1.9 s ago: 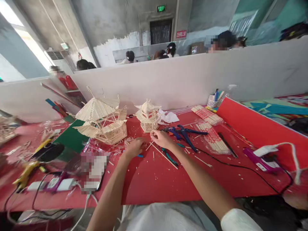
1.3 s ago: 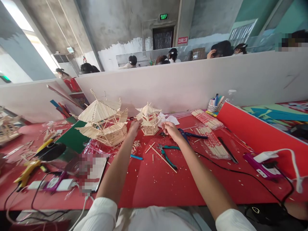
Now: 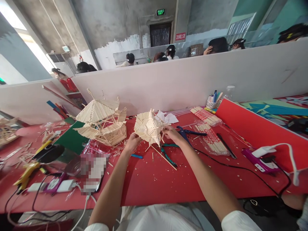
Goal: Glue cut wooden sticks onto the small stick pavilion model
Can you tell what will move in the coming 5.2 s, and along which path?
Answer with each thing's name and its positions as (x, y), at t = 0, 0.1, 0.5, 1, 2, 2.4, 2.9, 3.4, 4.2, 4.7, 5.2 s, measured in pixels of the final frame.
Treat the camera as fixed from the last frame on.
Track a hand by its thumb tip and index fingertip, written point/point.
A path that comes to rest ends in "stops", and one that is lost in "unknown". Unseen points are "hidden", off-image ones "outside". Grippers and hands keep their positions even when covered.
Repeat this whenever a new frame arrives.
small stick pavilion model: (149, 127) (148, 126) (147, 122) stops
left hand: (145, 137)/(145, 134) (145, 136)/(145, 134) (143, 132)/(142, 130) (142, 128)/(140, 128) (139, 129)/(138, 131) (133, 136)/(134, 137) (130, 137)/(130, 140) (141, 141)/(140, 143) (140, 142)/(143, 141) (136, 138)/(137, 139) (132, 144)/(136, 143)
right hand: (159, 130)/(163, 132) (159, 128)/(165, 131) (157, 124)/(162, 126) (153, 119)/(158, 123) (153, 120)/(157, 125) (154, 120)/(157, 126) (162, 138)/(160, 136) (157, 140)/(159, 139) (158, 143)/(160, 140) (161, 133)/(162, 134) (168, 125)/(170, 126)

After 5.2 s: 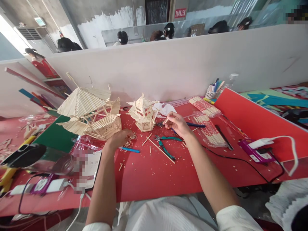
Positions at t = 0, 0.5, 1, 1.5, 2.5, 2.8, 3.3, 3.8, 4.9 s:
light blue pen: (130, 150) (130, 150) (131, 135) (131, 137) (125, 139) stops
short wooden stick: (150, 150) (150, 150) (150, 150) (150, 150) (150, 150) (149, 148) (148, 145) (153, 124) hidden
left hand: (127, 138)/(132, 137) (131, 148)/(133, 145) (129, 139)/(131, 141) (128, 138)/(131, 142) (127, 158)/(131, 157) (149, 150)/(153, 148) (139, 141)/(141, 141) (138, 133)/(142, 129) (144, 132)/(146, 129)
right hand: (167, 118)/(169, 119) (163, 120)/(164, 121) (161, 119)/(163, 122) (160, 120)/(161, 124) (155, 137)/(153, 137) (155, 137)/(154, 139) (148, 143)/(145, 144) (156, 125)/(153, 121) (181, 134)/(183, 121)

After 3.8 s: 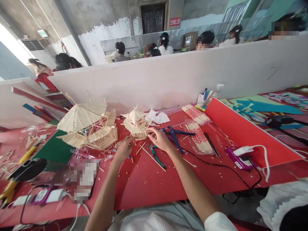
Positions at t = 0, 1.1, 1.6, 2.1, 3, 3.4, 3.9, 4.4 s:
dark blue stick cutter: (176, 135) (175, 136) (182, 126) (149, 143) (147, 145) (146, 145) stops
short wooden stick: (146, 134) hidden hidden (143, 142) (140, 141) stops
left hand: (132, 143)/(136, 139) (138, 142)/(140, 139) (140, 142)/(142, 141) (143, 143)/(143, 144) (142, 141)/(141, 145) (141, 140)/(140, 145) stops
right hand: (148, 136)/(145, 132) (173, 142)/(175, 130) (180, 130)/(179, 123) (154, 149)/(147, 141) (149, 147)/(142, 144) (149, 148)/(143, 144) (148, 149)/(145, 146) (147, 149)/(144, 147)

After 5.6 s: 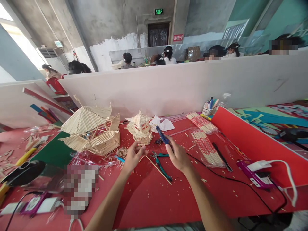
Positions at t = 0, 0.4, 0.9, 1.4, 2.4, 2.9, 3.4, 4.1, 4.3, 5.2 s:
dark blue stick cutter: (164, 138) (179, 136) (183, 140) stops
short wooden stick: (142, 147) (145, 147) (146, 148) (147, 144) (147, 136) (147, 135) (148, 135) (147, 136) hidden hidden
left hand: (146, 146)/(144, 146) (146, 148)/(147, 147) (145, 148)/(147, 148) (142, 139)/(144, 139) (146, 138)/(148, 139) (143, 141)/(150, 135) (143, 140)/(149, 136) (142, 140)/(146, 136) (142, 140)/(147, 137) (143, 140)/(145, 136)
right hand: (167, 144)/(164, 137) (179, 140)/(183, 134) (178, 140)/(182, 134) (157, 134)/(154, 134) (150, 132)/(148, 133) (151, 131)/(148, 133) (154, 134)/(148, 136) (153, 133)/(148, 135) (154, 134)/(148, 135) (157, 130)/(152, 132)

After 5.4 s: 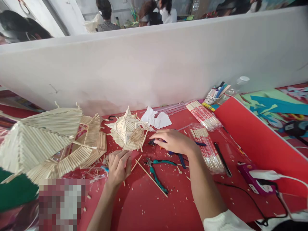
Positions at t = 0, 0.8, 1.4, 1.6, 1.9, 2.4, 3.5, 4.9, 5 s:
light blue pen: (106, 169) (118, 176) (132, 169) (142, 170) (147, 168) (153, 162) (156, 164) (162, 145) (159, 144)
left hand: (128, 157)/(131, 155) (111, 175)/(119, 171) (122, 179)/(129, 172) (134, 180)/(140, 180) (139, 178)/(143, 176) (127, 163)/(130, 158) (123, 171)/(123, 171) (127, 165)/(131, 165) (130, 162)/(132, 161)
right hand: (154, 141)/(149, 141) (158, 155)/(159, 158) (132, 187)/(131, 178) (134, 183)/(137, 179) (139, 179)/(143, 177) (159, 161)/(161, 161) (162, 166)/(164, 165) (165, 144)/(162, 145) (159, 142)/(158, 142)

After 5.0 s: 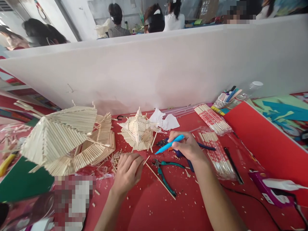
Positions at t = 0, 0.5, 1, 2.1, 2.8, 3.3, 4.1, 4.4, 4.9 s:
light blue pen: (169, 145) (162, 137) (162, 138) (161, 142) (161, 142) (165, 138) (162, 143) (161, 143) (166, 143)
short wooden stick: hidden hidden (147, 149) (147, 150) (148, 150) (147, 150) hidden hidden (143, 158)
left hand: (141, 161)/(144, 161) (144, 153)/(147, 152) (143, 153)/(148, 153) (143, 154)/(147, 152) (143, 153)/(148, 152) (143, 153)/(148, 152) (142, 155)/(147, 153) (143, 155)/(148, 152) (138, 164)/(143, 164)
right hand: (172, 143)/(170, 143) (163, 135)/(159, 139) (155, 139)/(152, 144) (153, 148)/(153, 148) (153, 148)/(153, 148) (156, 142)/(153, 142) (154, 147)/(148, 145) (154, 147)/(147, 146) (158, 148)/(151, 147)

